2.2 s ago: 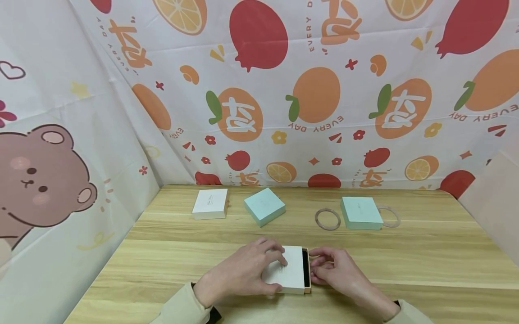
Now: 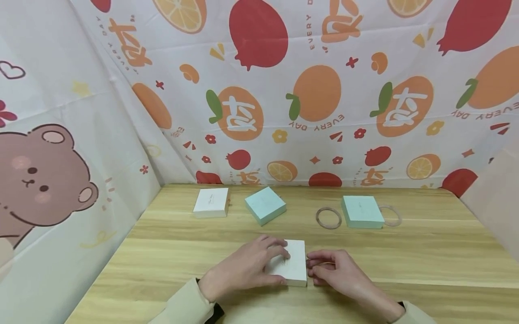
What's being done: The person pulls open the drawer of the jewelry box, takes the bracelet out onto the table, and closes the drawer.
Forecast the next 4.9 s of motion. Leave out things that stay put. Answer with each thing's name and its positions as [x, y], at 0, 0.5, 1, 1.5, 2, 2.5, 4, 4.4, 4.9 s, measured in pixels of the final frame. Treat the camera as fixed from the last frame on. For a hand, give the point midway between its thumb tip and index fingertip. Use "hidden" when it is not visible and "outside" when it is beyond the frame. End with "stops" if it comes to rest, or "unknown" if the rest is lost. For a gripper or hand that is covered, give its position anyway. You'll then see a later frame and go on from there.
white jewelry box: [287, 262] [292, 248] [295, 230] [293, 219] [296, 214] stops
mint green jewelry box: [265, 205] [265, 205] [265, 205] [265, 205] [265, 205] [265, 205] [240, 238] [254, 249] [270, 265]
left hand: [274, 271] [279, 257] [282, 238] [280, 227] [284, 220] [279, 207] [227, 245] [241, 257] [255, 271]
right hand: [296, 265] [305, 264] [306, 265] [309, 267] [307, 266] [308, 266] [307, 268] [306, 270] [294, 268]

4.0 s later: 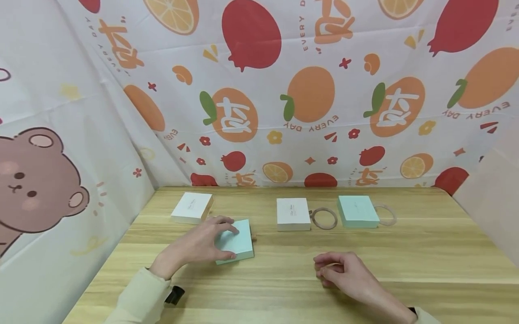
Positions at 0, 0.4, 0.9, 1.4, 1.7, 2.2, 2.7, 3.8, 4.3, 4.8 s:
mint green jewelry box: [234, 241] [249, 253] [265, 269] [266, 275] [268, 272] [270, 269] [268, 270] [271, 271] stops
left hand: [222, 247] [237, 260] [251, 274] [254, 278] [255, 277] stops
right hand: [303, 269] [302, 272] [290, 270] [273, 270] [272, 272] [274, 270] [275, 269] [282, 269] [288, 269] [293, 269]

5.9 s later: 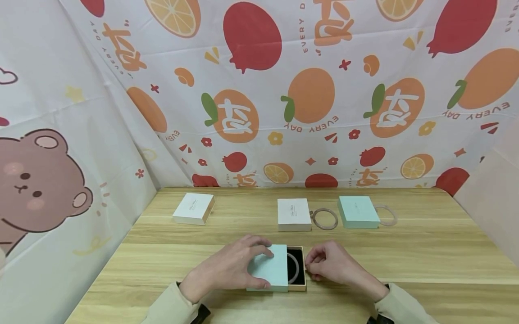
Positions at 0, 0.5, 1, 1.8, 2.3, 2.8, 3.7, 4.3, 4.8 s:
right hand: [293, 270] [296, 270] [297, 269] [300, 270] [302, 270] [302, 270] stops

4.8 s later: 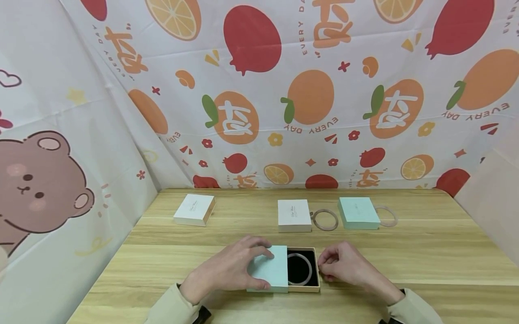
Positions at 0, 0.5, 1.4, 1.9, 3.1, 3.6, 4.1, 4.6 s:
right hand: [306, 271] [308, 271] [310, 272] [309, 268] [290, 261] [289, 260] [293, 259] [303, 257]

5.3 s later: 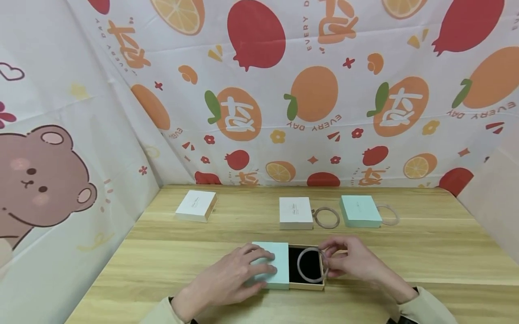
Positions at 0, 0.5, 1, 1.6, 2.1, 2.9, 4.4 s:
gray-mauve bangle bracelet: [312, 265] [313, 257] [312, 243] [306, 231] [302, 225] [287, 220] [269, 219]
right hand: [307, 256] [309, 251] [308, 237] [302, 224] [296, 217] [279, 212] [259, 220]

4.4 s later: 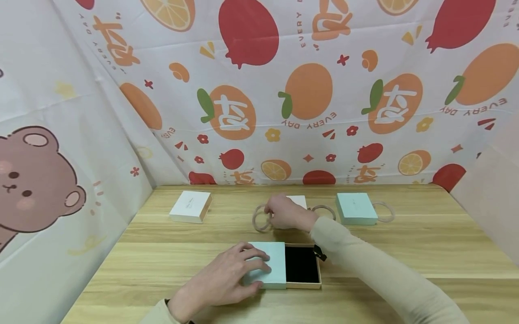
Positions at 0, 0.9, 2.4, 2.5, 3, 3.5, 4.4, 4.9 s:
right hand: [255, 220] [251, 223] [294, 238] [300, 242] [306, 262] [306, 262] [304, 262] [300, 260]

